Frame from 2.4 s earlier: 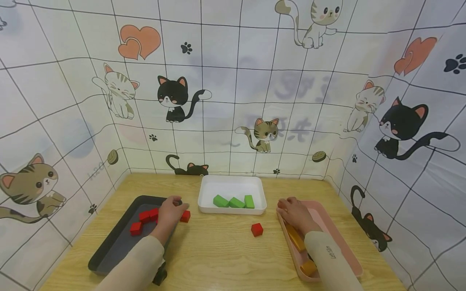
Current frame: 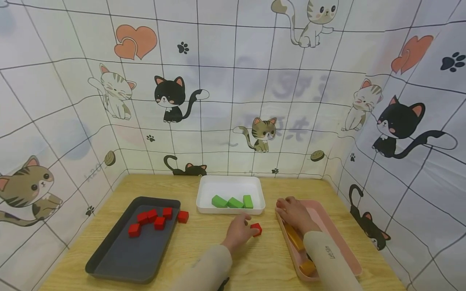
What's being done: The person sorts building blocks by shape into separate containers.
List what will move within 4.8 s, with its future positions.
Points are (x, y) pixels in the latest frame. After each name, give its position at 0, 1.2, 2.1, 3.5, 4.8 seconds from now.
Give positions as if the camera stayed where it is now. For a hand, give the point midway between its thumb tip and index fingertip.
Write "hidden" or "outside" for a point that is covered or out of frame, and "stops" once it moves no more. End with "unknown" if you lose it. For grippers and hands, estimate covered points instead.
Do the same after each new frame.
red cube block: (256, 230) (256, 229) (248, 223) (213, 205) (169, 206)
left hand: (258, 225) (258, 231) (251, 226) (216, 206) (171, 207)

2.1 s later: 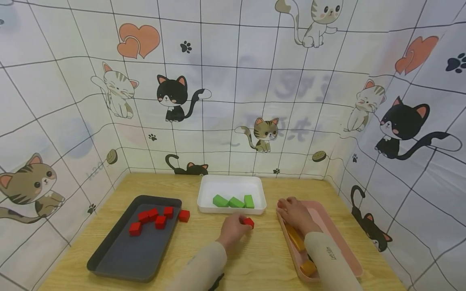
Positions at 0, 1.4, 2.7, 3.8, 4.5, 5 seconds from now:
red cube block: (249, 223) (214, 205) (170, 205) (144, 231) stops
left hand: (252, 226) (217, 206) (172, 206) (147, 216) (142, 212) (139, 210)

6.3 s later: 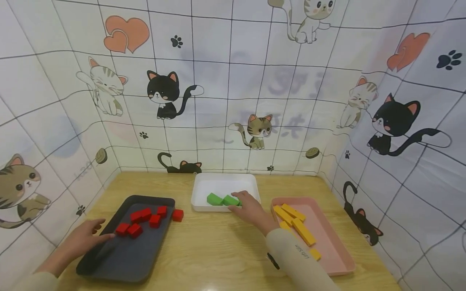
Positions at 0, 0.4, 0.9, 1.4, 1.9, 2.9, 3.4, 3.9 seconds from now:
red cube block: (178, 215) (178, 215) (178, 215) (178, 215) (177, 215) (172, 214) (158, 221) (155, 239)
left hand: (112, 227) (105, 242) (101, 252) (97, 255) (98, 256) stops
right hand: (233, 201) (215, 207) (195, 212) (189, 215) (183, 215) (177, 216) (164, 222) (162, 224)

